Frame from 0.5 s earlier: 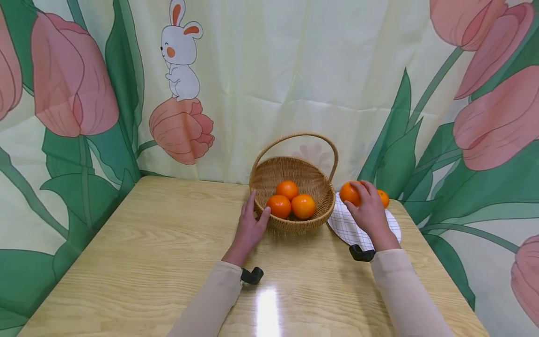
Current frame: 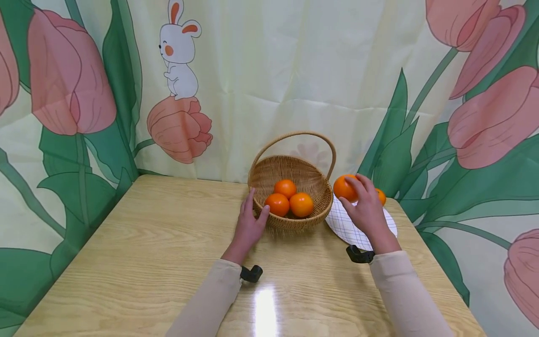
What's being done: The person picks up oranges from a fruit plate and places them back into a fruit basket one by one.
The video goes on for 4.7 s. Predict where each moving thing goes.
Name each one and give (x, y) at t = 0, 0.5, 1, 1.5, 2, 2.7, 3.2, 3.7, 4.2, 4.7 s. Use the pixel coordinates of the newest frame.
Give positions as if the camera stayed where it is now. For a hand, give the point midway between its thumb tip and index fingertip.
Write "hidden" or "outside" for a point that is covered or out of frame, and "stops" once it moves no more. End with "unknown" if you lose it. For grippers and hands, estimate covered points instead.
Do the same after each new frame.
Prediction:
orange: (346, 188) (336, 188) (320, 193) (308, 198) (303, 202) (288, 210) stops
right hand: (347, 190) (335, 191) (320, 197) (308, 200) (304, 202) (311, 202) (325, 196) (343, 189) (356, 185) (366, 185)

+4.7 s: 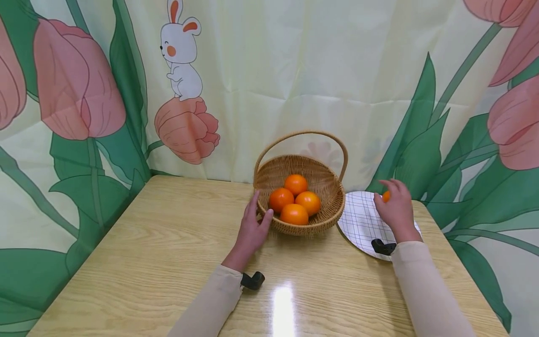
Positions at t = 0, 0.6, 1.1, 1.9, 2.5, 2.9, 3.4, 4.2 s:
orange: (394, 199) (393, 199) (392, 200) (378, 196) (374, 199) (370, 199) (363, 198) (336, 193)
right hand: (384, 188) (391, 195) (392, 196) (381, 193) (374, 197) (370, 198) (364, 197) (335, 196)

